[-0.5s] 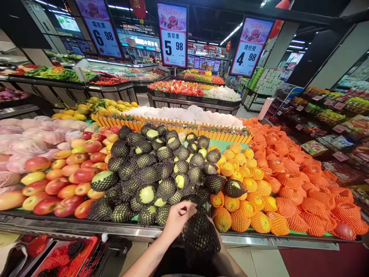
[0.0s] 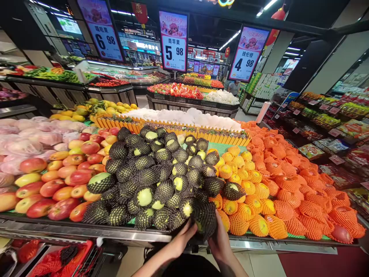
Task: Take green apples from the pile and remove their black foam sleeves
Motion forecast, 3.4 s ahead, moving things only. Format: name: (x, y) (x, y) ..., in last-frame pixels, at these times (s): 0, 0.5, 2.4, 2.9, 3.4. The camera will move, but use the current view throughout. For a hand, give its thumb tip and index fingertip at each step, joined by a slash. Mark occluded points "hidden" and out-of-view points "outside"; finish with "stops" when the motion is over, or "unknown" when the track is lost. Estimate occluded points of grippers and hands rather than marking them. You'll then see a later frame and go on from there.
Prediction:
green apple: (202, 221) (191, 216) hidden hidden hidden
black foam net sleeve: (205, 219) (196, 215) hidden hidden hidden
pale green apple: (181, 139) (181, 139) hidden hidden (177, 125)
left hand: (194, 223)/(199, 220) (185, 219)/(190, 212) unknown
right hand: (216, 211)/(206, 209) (206, 207)/(204, 212) (176, 134)/(178, 134) (177, 137)/(180, 135) (174, 129)/(183, 124)

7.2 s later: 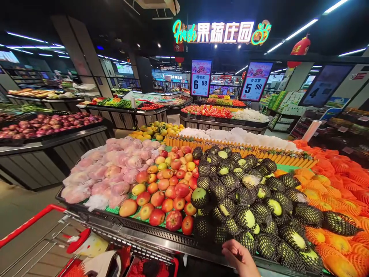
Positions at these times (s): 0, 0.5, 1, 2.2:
black foam net sleeve: hidden hidden (282, 250) (292, 249)
right hand: (223, 247)/(223, 251) (281, 250)/(274, 251) (322, 249)/(303, 243) (319, 262)/(301, 262)

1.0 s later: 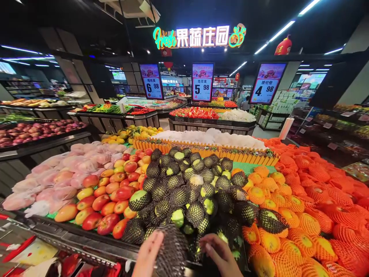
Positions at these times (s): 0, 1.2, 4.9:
pale green apple: (196, 181) (196, 181) (203, 268)
black foam net sleeve: (171, 250) (182, 249) (214, 269)
left hand: (161, 232)/(164, 233) (183, 225)/(187, 228) (210, 262)/(219, 255)
right hand: (207, 247)/(201, 243) (190, 261)/(187, 263) (218, 238)/(219, 246)

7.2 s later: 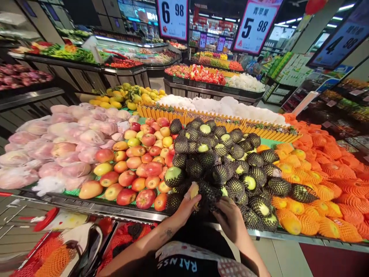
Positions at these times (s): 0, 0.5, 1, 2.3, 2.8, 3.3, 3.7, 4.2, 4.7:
pale green apple: (195, 193) (199, 186) (216, 195) (267, 220) (261, 197) (239, 117) (232, 123) stops
black foam net sleeve: (208, 198) (211, 197) (217, 196) (271, 220) (263, 199) (238, 118) (231, 125) stops
green apple in black sleeve: (176, 126) (176, 126) (176, 126) (176, 126) (176, 126) (174, 124) (173, 122) (226, 122) (224, 121)
left hand: (200, 195)/(198, 182) (195, 185)/(201, 178) (211, 201)/(213, 186) (262, 226)/(261, 214) (252, 195)/(249, 201) unknown
right hand: (212, 209)/(213, 218) (214, 206)/(208, 195) (218, 209)/(211, 199) (278, 238)/(270, 221) (258, 208)/(263, 185) (236, 118)/(241, 115) (231, 124)/(232, 118) (247, 141)/(246, 132) (285, 172)/(285, 170)

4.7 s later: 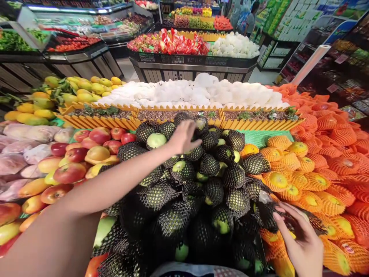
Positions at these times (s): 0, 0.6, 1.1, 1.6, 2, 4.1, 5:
left hand: (202, 142)/(198, 129) (202, 159)/(201, 133) (193, 157)/(195, 137) unknown
right hand: (274, 215)/(275, 207) (263, 256)/(260, 246) outside/(264, 272) outside outside outside outside

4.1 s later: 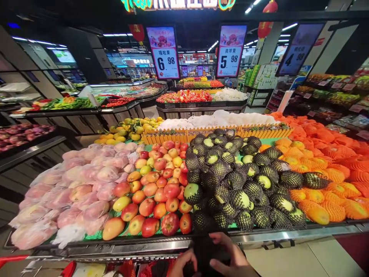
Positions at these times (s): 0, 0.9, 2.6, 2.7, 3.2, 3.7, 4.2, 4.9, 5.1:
black foam net sleeve: (206, 250) (297, 229) hidden hidden hidden (342, 209) (326, 213) (320, 218) (317, 233)
green apple: hidden hidden hidden hidden (246, 158) (267, 167) (305, 185) (300, 211) (312, 232)
right hand: (213, 264)/(211, 239) (317, 243)/(295, 229) unknown

